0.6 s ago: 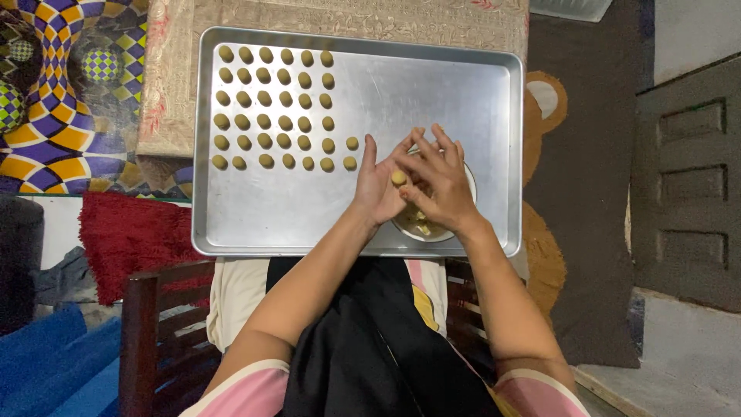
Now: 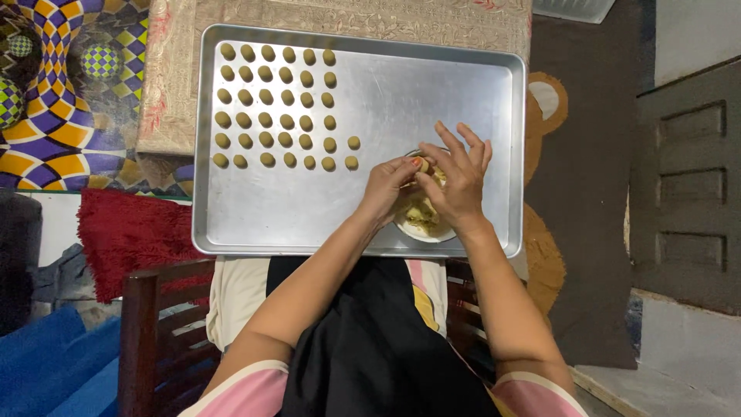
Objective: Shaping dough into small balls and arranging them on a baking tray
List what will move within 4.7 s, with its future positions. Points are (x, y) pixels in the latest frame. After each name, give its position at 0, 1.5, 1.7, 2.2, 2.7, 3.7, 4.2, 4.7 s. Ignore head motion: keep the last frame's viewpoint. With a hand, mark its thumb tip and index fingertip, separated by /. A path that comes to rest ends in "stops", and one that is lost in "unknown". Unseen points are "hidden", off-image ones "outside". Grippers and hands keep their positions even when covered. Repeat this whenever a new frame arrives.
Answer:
small yellow dough ball: (421, 166) (425, 164) (423, 163) (423, 162) (423, 166) (368, 121) (353, 118) (353, 118)
left hand: (424, 157)/(427, 161) (430, 162)/(431, 162) (427, 163)/(428, 162) (430, 164)/(430, 162) (428, 164)/(429, 163) (330, 145)/(339, 149) (331, 148)/(341, 151) (380, 146)/(393, 141)
right hand: (416, 173)/(423, 148) (426, 164)/(431, 156) (424, 164)/(427, 156) (429, 168)/(429, 153) (426, 169)/(424, 157) (370, 130)/(366, 114) (358, 125)/(356, 104) (409, 205)/(409, 185)

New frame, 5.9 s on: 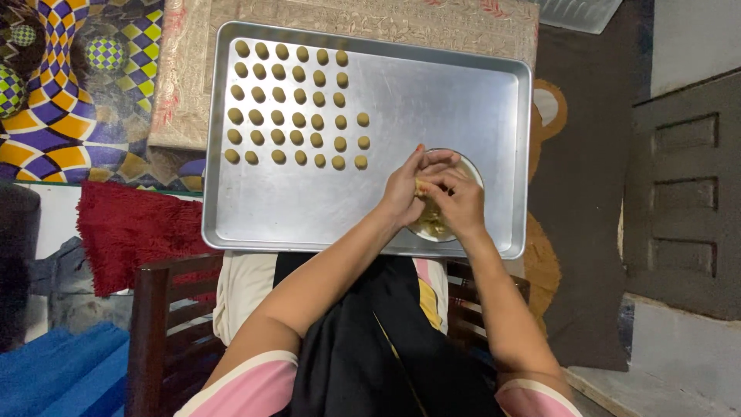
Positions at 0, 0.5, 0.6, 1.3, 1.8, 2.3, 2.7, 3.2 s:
left hand: (425, 146)/(449, 151) (418, 147)/(446, 144) (414, 146)/(445, 143) (420, 155)/(439, 140) (422, 162)/(433, 141) (422, 174)/(423, 142) (422, 174)/(423, 141) (405, 165)/(439, 143)
right hand: (421, 183)/(421, 177) (446, 174)/(445, 175) (454, 176)/(450, 185) (422, 188)/(427, 184) (437, 182)/(441, 179) (447, 183)/(450, 181) (443, 189)/(440, 184) (428, 178)/(436, 140)

